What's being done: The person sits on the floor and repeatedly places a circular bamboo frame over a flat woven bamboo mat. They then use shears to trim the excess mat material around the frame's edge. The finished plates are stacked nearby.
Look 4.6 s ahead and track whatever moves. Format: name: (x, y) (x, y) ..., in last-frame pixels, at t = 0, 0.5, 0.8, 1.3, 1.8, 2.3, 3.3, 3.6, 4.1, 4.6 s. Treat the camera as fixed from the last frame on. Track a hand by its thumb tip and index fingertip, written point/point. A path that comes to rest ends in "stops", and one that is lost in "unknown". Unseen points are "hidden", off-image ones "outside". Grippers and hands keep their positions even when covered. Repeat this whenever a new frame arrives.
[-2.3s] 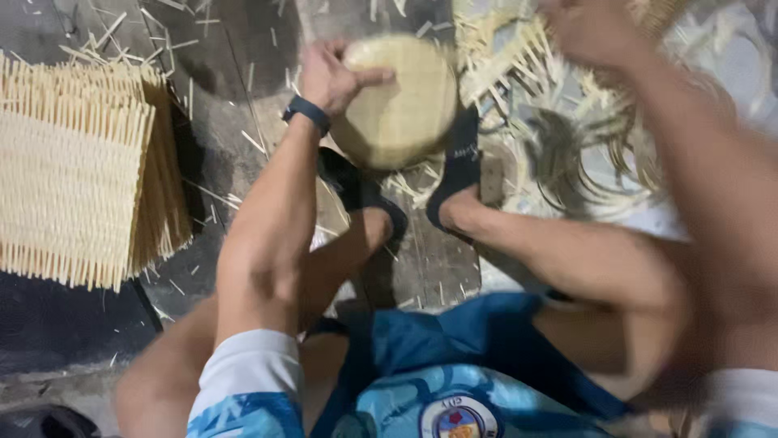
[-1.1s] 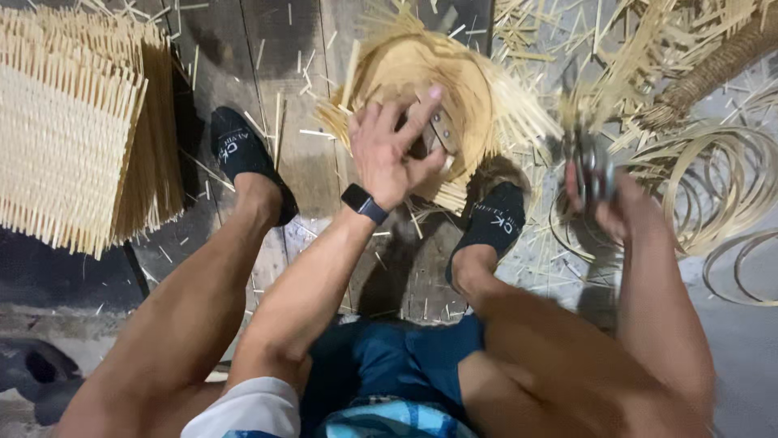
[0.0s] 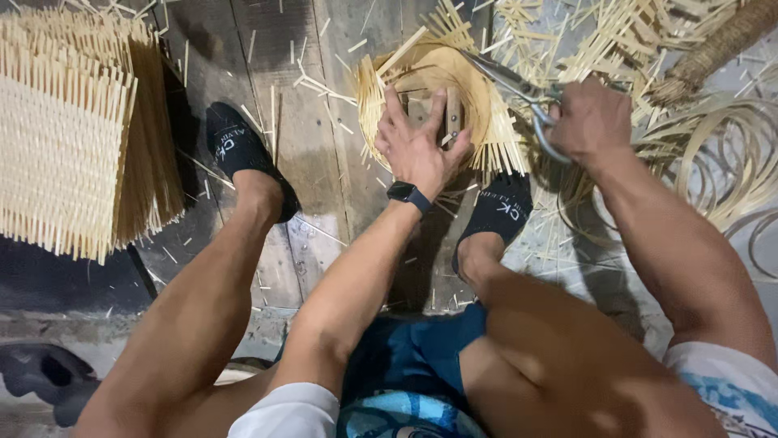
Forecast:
large metal shears: (525, 95) (519, 77) (519, 78) (506, 74) (513, 67) (516, 79) (524, 96) (507, 108) (504, 78) (503, 80)
left hand: (469, 134)/(444, 91) (453, 152)/(450, 103) (435, 161)/(446, 118) (421, 175)/(446, 137) (458, 155)/(411, 87) (434, 167)/(425, 84) (452, 118)/(390, 77) (454, 127)/(421, 85) (443, 154)/(438, 98) (437, 154)/(415, 76)
right hand: (549, 114)/(564, 119) (530, 90)/(559, 75) (526, 92)/(555, 79) (524, 102)/(550, 82) (525, 103)/(558, 68) (531, 98)/(552, 78) (525, 93)/(542, 88) (504, 94)/(535, 69) (525, 84)/(538, 67) (548, 78)/(562, 61)

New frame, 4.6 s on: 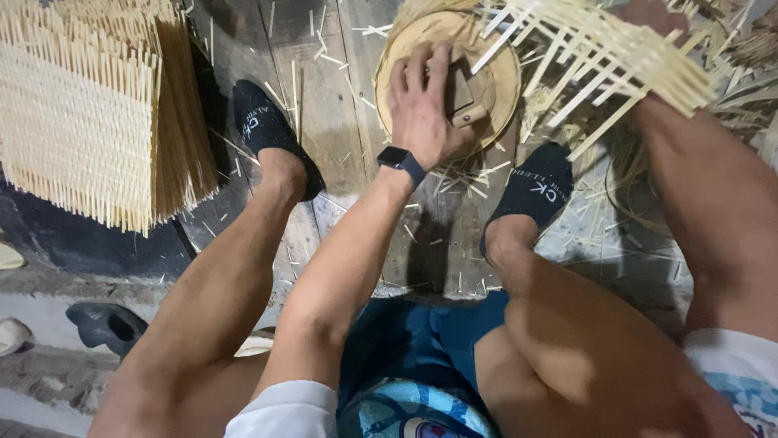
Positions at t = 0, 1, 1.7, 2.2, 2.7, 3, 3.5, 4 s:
large metal shears: (544, 43) (543, 45) (586, 49) (651, 33) (679, 4) stops
round wooden mold with handle: (449, 85) (456, 93) (454, 96) (455, 94) (463, 106) (461, 106) (460, 101) (460, 83)
round woven bamboo plate: (449, 85) (456, 93) (454, 96) (455, 91) (464, 102) (461, 102) (460, 99) (460, 83)
left hand: (466, 130)/(442, 43) (457, 149)/(497, 77) (443, 124)/(494, 107) (439, 19)/outside (490, 17)/(478, 17) (480, 6)/(466, 3) (401, 77)/(393, 74) (429, 131)/(432, 121)
right hand: (600, 38)/(620, 16) (595, 42)/(611, 9) (612, 62)/(628, 25) (649, 40)/outside (518, 82)/(526, 89) (518, 83)/(526, 87) (511, 119)/(520, 119) (511, 118)/(508, 125)

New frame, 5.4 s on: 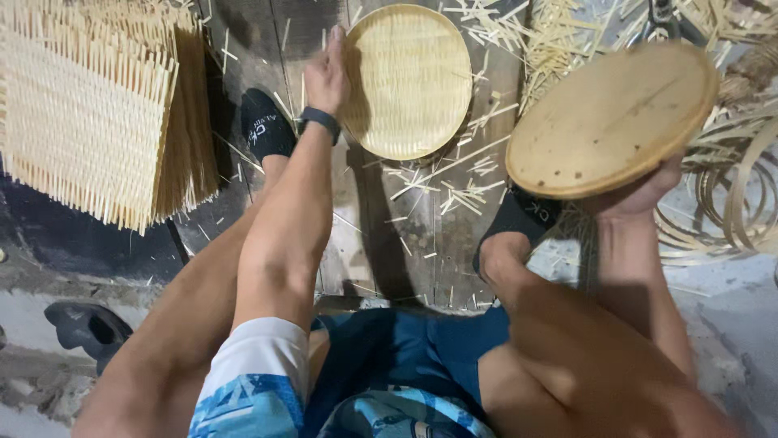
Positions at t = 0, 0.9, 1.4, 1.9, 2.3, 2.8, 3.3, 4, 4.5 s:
round wooden mold with handle: (611, 119) (475, 133) (482, 138) (469, 96) (467, 89) (457, 74) hidden hidden hidden
woven bamboo mat: (79, 128) (79, 128) (79, 128) (79, 128) (80, 110) outside (458, 74) (446, 79) (448, 93)
right hand: (682, 148)/(634, 86) (515, 155)/(491, 123) (527, 157)/(502, 129) (501, 123)/(494, 103) (592, 104)/(550, 101) (490, 120)/(481, 105) (520, 106)/(524, 89) (491, 102)/(503, 92) (691, 181)/(695, 180)

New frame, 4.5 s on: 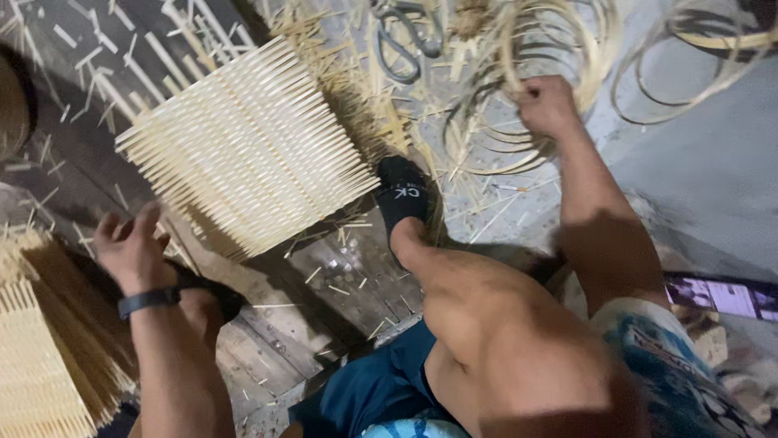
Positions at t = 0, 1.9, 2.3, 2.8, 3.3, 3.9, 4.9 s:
thin bamboo hoop: (553, 55) (196, 133) (346, 244) (253, 110) (252, 147) (277, 147) (286, 152)
left hand: (154, 207)/(112, 213) (186, 199)/(205, 142) (157, 128)/(265, 188) (102, 163)/(145, 144) (134, 173)/(158, 162) (217, 176)/(206, 171) (223, 171)/(216, 171)

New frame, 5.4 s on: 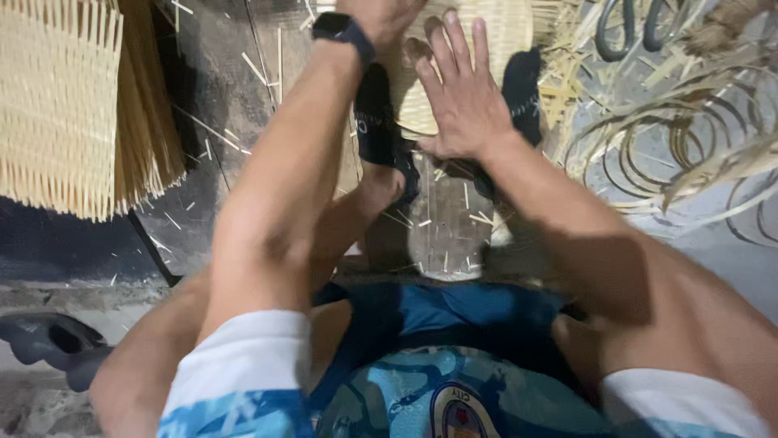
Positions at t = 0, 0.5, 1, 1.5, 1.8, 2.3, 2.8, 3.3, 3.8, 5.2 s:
large metal shears: (632, 24) (632, 24) (632, 24) (632, 24) (632, 24) (707, 16) (650, 28) (623, 8) outside outside
round wooden mold with handle: hidden hidden hidden hidden (414, 55) (422, 62) (439, 64) (443, 59) (454, 65) (444, 66)
woven bamboo mat: (456, 61) (441, 22) (465, 1) (522, 38) (446, 75) (462, 48) (473, 49) (481, 45) (497, 47) (483, 45)
thin bamboo hoop: (452, 58) (445, 49) (449, 50) (426, 53) (414, 55) (422, 62) (439, 64) (443, 59) (454, 65) (444, 66)
right hand: (428, 146)/(417, 37) (435, 54)/outside outside (743, 54)/(761, 41) (596, 42)/(613, 24) (601, 80)/(606, 66) (566, 91)/(581, 68) (551, 53)/(580, 50) (554, 48)/(582, 22) (544, 49)/(568, 40)

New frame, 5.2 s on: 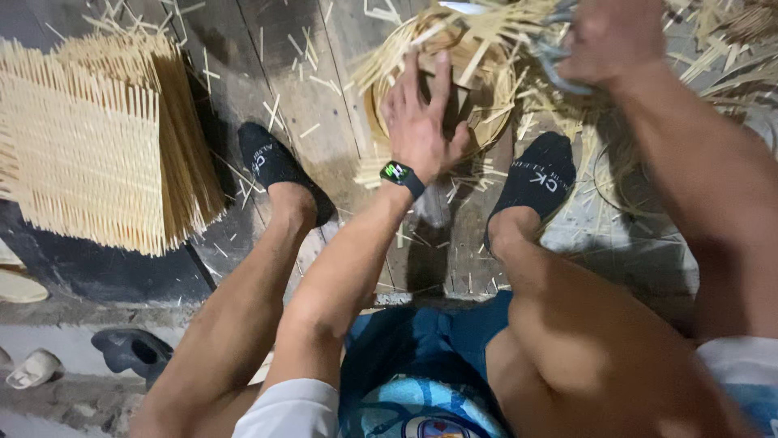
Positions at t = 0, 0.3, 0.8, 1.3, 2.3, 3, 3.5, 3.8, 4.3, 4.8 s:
large metal shears: (550, 36) (549, 64) (517, 27) (543, 28) (576, 67) (567, 67) (579, 69) (570, 71) hidden hidden
round wooden mold with handle: (446, 91) (446, 93) (442, 86) (442, 81) (433, 78) (445, 88) (442, 91) (447, 97) (443, 90) (441, 94)
thin bamboo hoop: (446, 91) (446, 93) (442, 86) (442, 81) (433, 78) (445, 88) (442, 91) (447, 97) (443, 90) (441, 94)
left hand: (456, 129)/(440, 55) (459, 142)/(463, 59) (485, 98)/(447, 46) (473, 125)/(473, 56) (473, 103)/(393, 46) (445, 142)/(460, 59) (431, 149)/(469, 66) (418, 160)/(476, 86) (471, 132)/(421, 55) (423, 63)/(374, 9)
right hand: (561, 56)/(587, 44) (554, 46)/(580, 48) (551, 57)/(582, 49) (564, 56)/(587, 40) (578, 65)/(592, 35) (569, 64)/(583, 33) (580, 59)/(594, 22) (570, 63)/(583, 25) (663, 62)/(685, 18) (676, 41)/outside

